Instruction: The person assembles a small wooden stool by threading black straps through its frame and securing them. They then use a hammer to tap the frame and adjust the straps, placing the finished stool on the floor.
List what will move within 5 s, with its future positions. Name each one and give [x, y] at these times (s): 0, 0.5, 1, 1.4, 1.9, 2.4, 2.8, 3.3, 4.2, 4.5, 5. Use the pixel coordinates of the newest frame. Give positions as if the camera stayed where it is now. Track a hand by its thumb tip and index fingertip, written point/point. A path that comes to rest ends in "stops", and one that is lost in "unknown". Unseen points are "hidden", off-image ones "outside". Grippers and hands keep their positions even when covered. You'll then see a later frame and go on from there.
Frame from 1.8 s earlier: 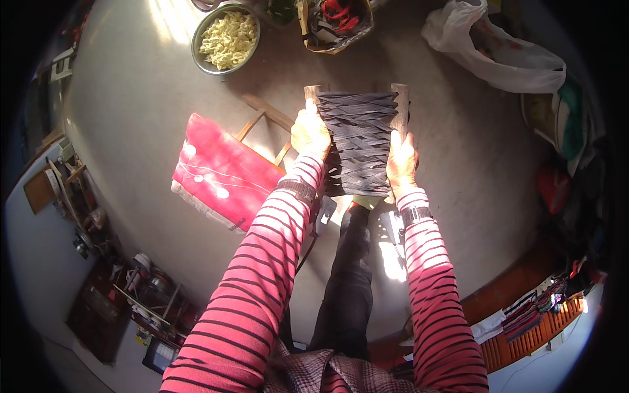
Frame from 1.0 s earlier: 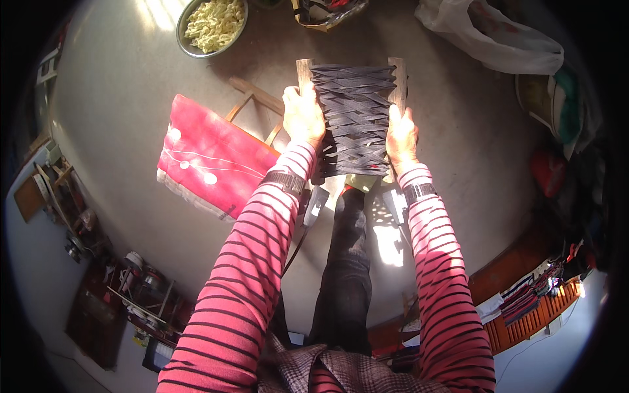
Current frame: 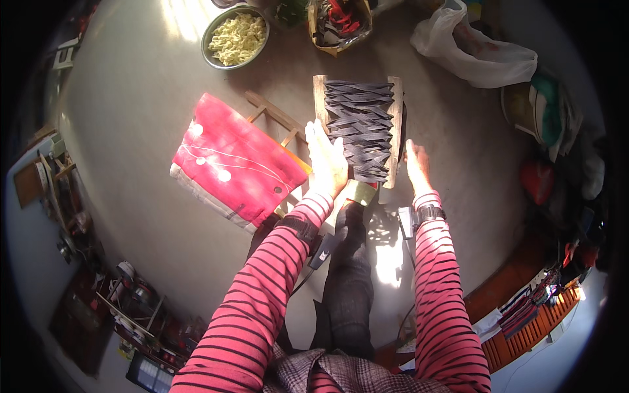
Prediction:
wooden folding stool with black woven straps: [360, 130] [359, 132] [360, 131] [347, 136] [388, 164] [301, 266] [197, 324] [128, 315] [80, 225] [80, 193] [71, 142]
left hand: [337, 140]/[314, 122] [283, 185]/[258, 157] [269, 196]/[251, 167] [257, 204]/[241, 181] [229, 242]/[220, 231] [197, 262]/[194, 255] [202, 300]/[200, 296] [197, 304]/[195, 299] [76, 222]/[85, 215] [62, 192]/[75, 190] [49, 147]/[64, 149]
right hand: [409, 139]/[409, 148] [415, 136]/[416, 139] [409, 137]/[413, 147] [407, 137]/[410, 147] [450, 168]/[455, 178] [436, 286]/[440, 302] [305, 354]/[315, 362] [174, 347]/[184, 350] [78, 221]/[82, 224] [99, 163]/[106, 152] [79, 128]/[95, 126]

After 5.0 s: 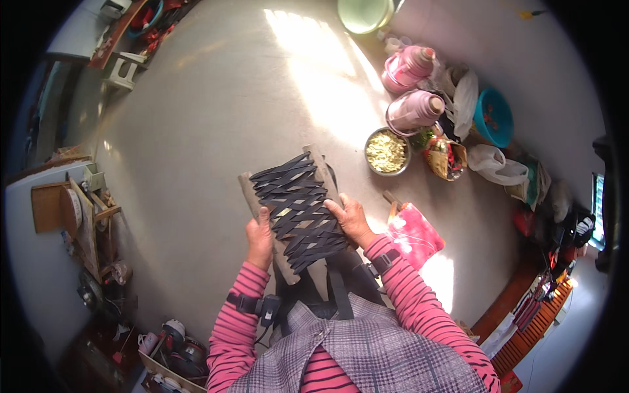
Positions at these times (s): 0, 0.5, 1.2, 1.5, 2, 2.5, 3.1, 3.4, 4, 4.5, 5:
wooden folding stool with black woven straps: [298, 213] [269, 177] [286, 139] [304, 106] [348, 71] [333, 67] [340, 57] stops
left hand: [262, 209]/[276, 216] [227, 161]/[239, 182] [253, 112]/[261, 133] [277, 76]/[281, 100] [331, 45]/[332, 61] [314, 45]/[310, 51] [348, 58]/[345, 38] [341, 58]/[340, 38] [349, 51]/[353, 34] [350, 51]/[352, 35] [357, 41]/[354, 33]
right hand: [327, 204]/[342, 208] [299, 160]/[310, 175] [318, 127]/[323, 142] [359, 140]/[362, 144] [379, 176]/[378, 186] [358, 164]/[355, 172] [360, 130]/[363, 131] [341, 71]/[354, 54] [329, 67]/[346, 49] [322, 69]/[341, 55] [322, 65]/[338, 55]

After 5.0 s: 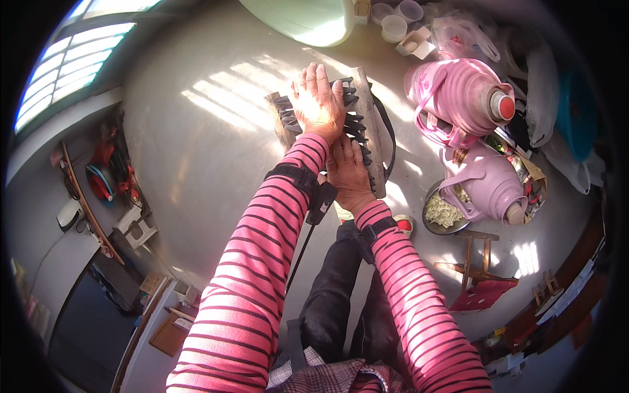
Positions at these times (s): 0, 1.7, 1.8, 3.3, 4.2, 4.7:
wooden folding stool with black woven straps: [332, 136] [332, 136] [332, 136] [338, 133] [345, 132] [349, 132]
left hand: [336, 85]/[319, 67] [340, 87]/[333, 88] [340, 87]/[333, 90] [335, 156]/[308, 136] [368, 146]/[336, 113] unknown
right hand: [316, 175]/[327, 140] [311, 173]/[324, 143] [313, 173]/[324, 143] [380, 144]/[387, 148] [385, 148]/[390, 148] [385, 152]/[391, 148]

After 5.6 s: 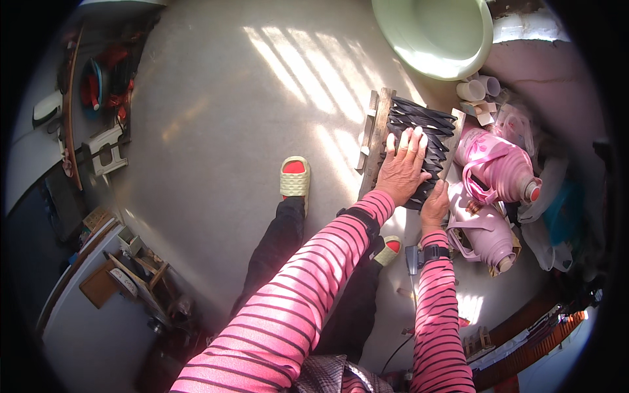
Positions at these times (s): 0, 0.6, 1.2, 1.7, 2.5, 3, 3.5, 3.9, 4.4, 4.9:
hammer with long handle: hidden hidden hidden hidden [165, 38] [165, 38] [166, 40] [156, 42] [159, 90] [170, 169]
left hand: [427, 178]/[424, 140] [255, 200]/[255, 191] [195, 240]/[193, 236] [155, 168]/[155, 168] [144, 72]/[142, 66] [154, 59]/[151, 55] [162, 61]/[157, 59] [152, 57]/[151, 61] [138, 116]/[139, 113] [157, 166]/[153, 174]
right hand: [439, 180]/[437, 181] [407, 188]/[417, 175] [370, 211]/[377, 202] [303, 185]/[312, 185] [252, 148]/[259, 152] [213, 157]/[218, 161] [202, 131]/[206, 134] [190, 127]/[194, 129] [149, 113]/[151, 97] [174, 166]/[177, 159]

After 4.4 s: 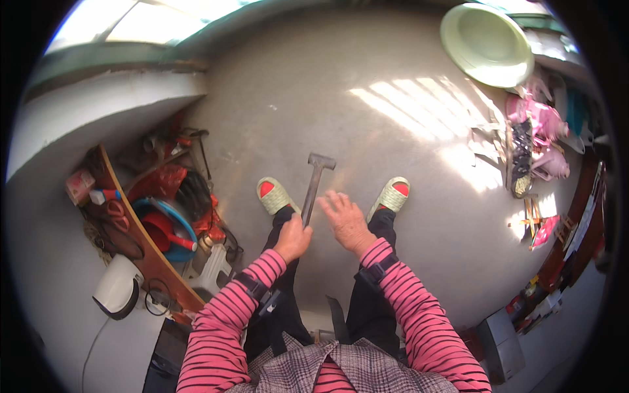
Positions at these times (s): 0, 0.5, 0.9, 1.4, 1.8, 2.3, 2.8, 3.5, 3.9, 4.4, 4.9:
hammer with long handle: [313, 190] [425, 245] [515, 228] [573, 234] [520, 177] [564, 211] [543, 168] [591, 199] [542, 146] [572, 168] [577, 183]
left hand: [307, 227]/[299, 224] [430, 250]/[419, 259] [463, 202]/[454, 202] [427, 165]/[417, 166] [423, 189]/[414, 193] [439, 195]/[430, 194] [426, 198]/[418, 201] [430, 197]/[422, 199] [410, 212]/[401, 215] [415, 199]/[407, 202] [415, 200]/[407, 203]
right hand: [333, 218]/[327, 201] [421, 242]/[425, 235] [513, 223]/[518, 226] [568, 227]/[572, 231] [524, 181]/[526, 180] [564, 207]/[562, 211] [551, 161]/[547, 166] [594, 199]/[592, 203] [547, 137]/[547, 142] [579, 164]/[575, 167] [581, 173]/[578, 175]

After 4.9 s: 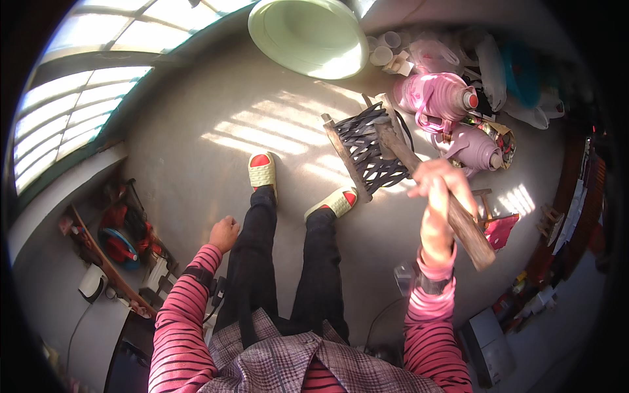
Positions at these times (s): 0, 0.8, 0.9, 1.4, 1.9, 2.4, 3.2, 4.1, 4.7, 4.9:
hammer with long handle: [430, 189] [495, 243] [481, 246] [433, 186] [486, 272] [430, 208] [402, 208] [364, 214] [339, 221] [320, 213]
left hand: [237, 224]/[234, 226] [240, 219]/[237, 219] [239, 220]/[235, 220] [227, 222]/[224, 224] [240, 214]/[236, 214] [233, 215]/[229, 215] [232, 216]/[228, 217] [296, 214]/[290, 214] [352, 192]/[349, 202] [330, 189]/[326, 189]
right hand: [425, 170]/[421, 175] [509, 241]/[495, 247] [479, 237]/[470, 242] [410, 161]/[408, 165] [480, 264]/[476, 265] [422, 192]/[419, 197] [388, 186]/[392, 195] [355, 207]/[363, 195] [338, 226]/[333, 212] [345, 217]/[336, 202]

